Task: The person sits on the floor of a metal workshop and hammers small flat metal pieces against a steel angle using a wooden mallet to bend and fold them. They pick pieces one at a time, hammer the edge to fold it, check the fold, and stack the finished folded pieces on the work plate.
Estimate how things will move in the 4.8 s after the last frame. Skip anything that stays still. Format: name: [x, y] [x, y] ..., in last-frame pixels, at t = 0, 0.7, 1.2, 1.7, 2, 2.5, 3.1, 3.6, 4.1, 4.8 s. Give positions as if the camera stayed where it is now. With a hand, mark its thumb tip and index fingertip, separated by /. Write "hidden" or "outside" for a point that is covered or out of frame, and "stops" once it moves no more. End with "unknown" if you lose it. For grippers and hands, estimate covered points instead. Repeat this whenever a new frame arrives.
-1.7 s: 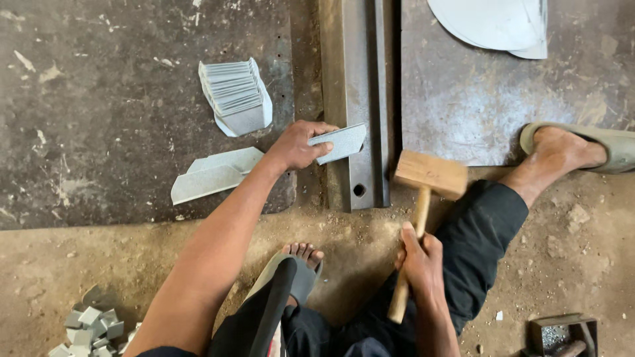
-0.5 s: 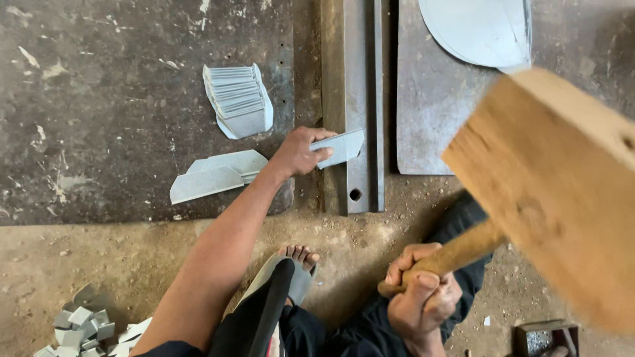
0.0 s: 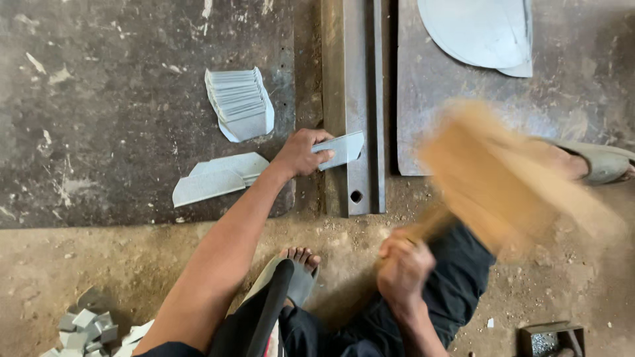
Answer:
wooden mallet: [486, 188] [384, 161] [438, 161] [373, 163] [394, 165] [419, 179] [413, 188] stops
small grey sheet-metal piece: [339, 150] [332, 152] [333, 152] [331, 152] [332, 150] [329, 151] [348, 214] [344, 220] [347, 215] [335, 195]
left hand: [330, 155]/[331, 142] [332, 157]/[326, 151] [333, 156]/[328, 145] [331, 157]/[331, 148] [332, 155]/[329, 143] [329, 154]/[321, 142] [337, 209]/[340, 189] [330, 217]/[325, 204] [350, 223]/[346, 204] [330, 200]/[335, 183]
right hand: [386, 238]/[390, 246] [391, 225]/[379, 240] [403, 240]/[393, 247] [384, 246]/[387, 252] [390, 238]/[386, 258] [405, 223]/[393, 248] [360, 216]/[361, 200] [360, 224]/[362, 211] [351, 225]/[347, 219] [351, 219]/[352, 205]

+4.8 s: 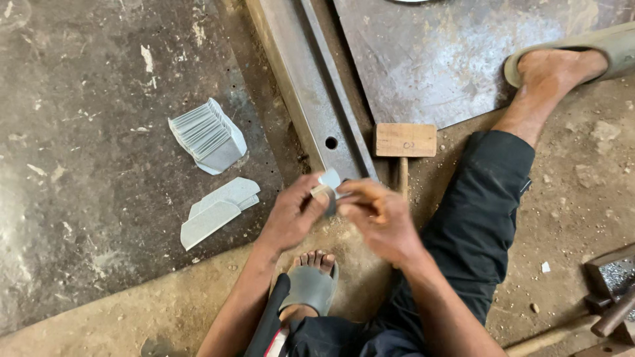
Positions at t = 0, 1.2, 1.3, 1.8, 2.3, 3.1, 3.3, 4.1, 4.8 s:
wooden mallet: [405, 155] [452, 130] [355, 120] [360, 155] [348, 146] [447, 131] [383, 126] [355, 129] [415, 141]
small grey sheet-metal piece: [328, 189] [314, 146] [314, 146] [311, 148] [307, 152] stops
left hand: [323, 197]/[327, 177] [311, 155]/[313, 136] [312, 154]/[313, 136] [304, 153]/[311, 140] [304, 155]/[311, 148] [304, 158]/[309, 142] [303, 161]/[307, 145] [304, 155]/[303, 150] [303, 154]/[301, 149]
right hand: [351, 208]/[349, 194] [387, 219]/[382, 223] [382, 195]/[390, 214] [378, 223]/[386, 245] [382, 219]/[384, 235] [398, 215]/[386, 233] [393, 213]/[382, 228] [380, 199]/[375, 217] [394, 217]/[383, 238]

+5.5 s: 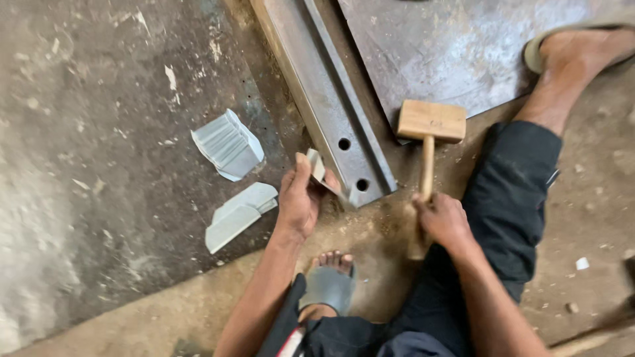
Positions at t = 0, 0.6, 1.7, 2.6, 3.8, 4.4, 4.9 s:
wooden mallet: [431, 137] [421, 143] [399, 151] [377, 159] [428, 123] [392, 164] [475, 132]
small grey sheet-metal piece: [326, 178] [364, 209] [330, 142] [328, 139] [319, 144] stops
left hand: [301, 158]/[323, 170] [370, 219]/[372, 193] [326, 134]/[322, 118] [323, 130]/[321, 115] [314, 141]/[310, 125] [313, 141]/[308, 126] [312, 142]/[306, 128]
right hand: [426, 187]/[433, 197] [380, 210]/[387, 206] [416, 228]/[419, 244] [420, 236]/[421, 242] [413, 204]/[412, 227] [416, 235]/[419, 257] [431, 221]/[418, 233]

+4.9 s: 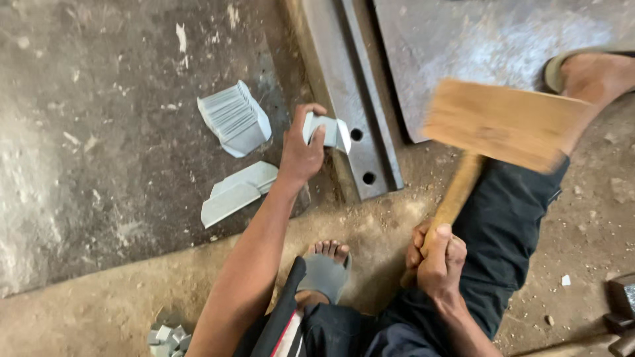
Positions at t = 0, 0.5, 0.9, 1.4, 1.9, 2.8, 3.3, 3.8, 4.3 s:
wooden mallet: [491, 141] [401, 131] [430, 148] [430, 146] [433, 146] [431, 145] [434, 145] [434, 144] [411, 155]
small grey sheet-metal piece: [329, 132] [327, 131] [276, 150] [250, 143] [244, 128] [237, 132] stops
small grey sheet-metal piece: [231, 203] [231, 203] [231, 203] [231, 203] [231, 203] [294, 179] [333, 152] stops
left hand: [321, 127]/[318, 111] [321, 127]/[318, 111] [261, 144]/[270, 144] [256, 151]/[230, 141] [249, 127]/[230, 119] [284, 181]/[282, 172] [339, 153]/[337, 137] [341, 152]/[344, 134] [335, 148]/[343, 131]
right hand: [427, 222]/[413, 232] [407, 205]/[405, 228] [428, 197]/[420, 221] [430, 193]/[420, 218] [433, 196]/[422, 219] [429, 196]/[417, 220] [432, 197]/[423, 220] [437, 196]/[426, 213] [428, 244]/[422, 265]

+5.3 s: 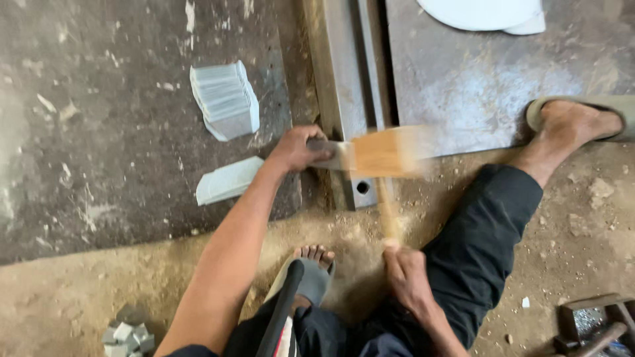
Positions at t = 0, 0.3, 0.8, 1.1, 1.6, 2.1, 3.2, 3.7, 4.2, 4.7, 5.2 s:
wooden mallet: [387, 167] [386, 165] [444, 184] [424, 173] [409, 156] [435, 163] [428, 172] [429, 171] [443, 165] [411, 170] [441, 169]
small grey sheet-metal piece: [331, 155] [328, 155] [328, 156] [328, 158] [330, 157] [329, 156] [380, 178] [334, 157] stops
left hand: [332, 158]/[323, 144] [333, 156]/[324, 141] [331, 157]/[321, 144] [331, 155]/[322, 143] [331, 152]/[323, 139] [322, 149]/[317, 140] [359, 177]/[356, 157] [337, 156]/[337, 142] [331, 157]/[335, 141] [334, 152]/[337, 139] [336, 152]/[340, 139]
right hand: [387, 253]/[393, 270] [398, 245]/[394, 267] [416, 247]/[407, 250] [416, 245]/[412, 244] [411, 243]/[400, 263] [426, 216]/[410, 244] [381, 205]/[383, 207] [411, 216]/[433, 203] [419, 241]/[416, 253] [411, 258]/[400, 274] [416, 249]/[408, 270]

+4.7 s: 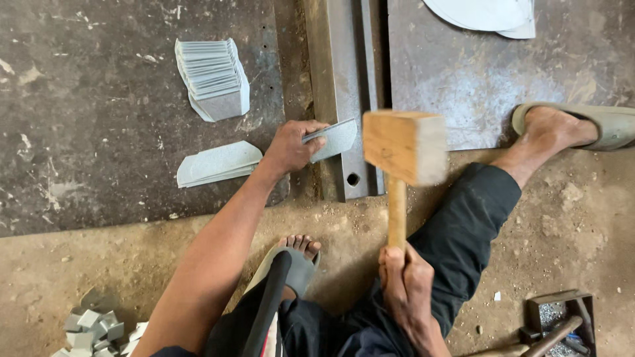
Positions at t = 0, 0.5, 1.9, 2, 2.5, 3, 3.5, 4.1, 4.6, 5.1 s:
wooden mallet: [402, 164] [430, 165] [450, 139] [385, 141] [465, 144] [363, 148] [534, 172] [413, 162] stops
small grey sheet-metal piece: [331, 140] [334, 138] [329, 140] [326, 142] [331, 140] [322, 142] [325, 141] [339, 177] [340, 215] [347, 216]
left hand: [323, 142]/[327, 128] [325, 142]/[330, 129] [325, 142]/[319, 136] [325, 143]/[317, 136] [330, 140]/[320, 139] [322, 141]/[320, 132] [322, 140]/[318, 133] [329, 168]/[328, 162] [324, 201]/[327, 174] [328, 209]/[327, 200]
right hand: [395, 252]/[383, 267] [400, 242]/[390, 263] [413, 215]/[391, 225] [385, 218]/[377, 238] [411, 223]/[400, 226] [381, 232]/[388, 250] [423, 228]/[398, 233] [385, 198]/[394, 175] [357, 214]/[355, 206] [370, 218]/[364, 200]

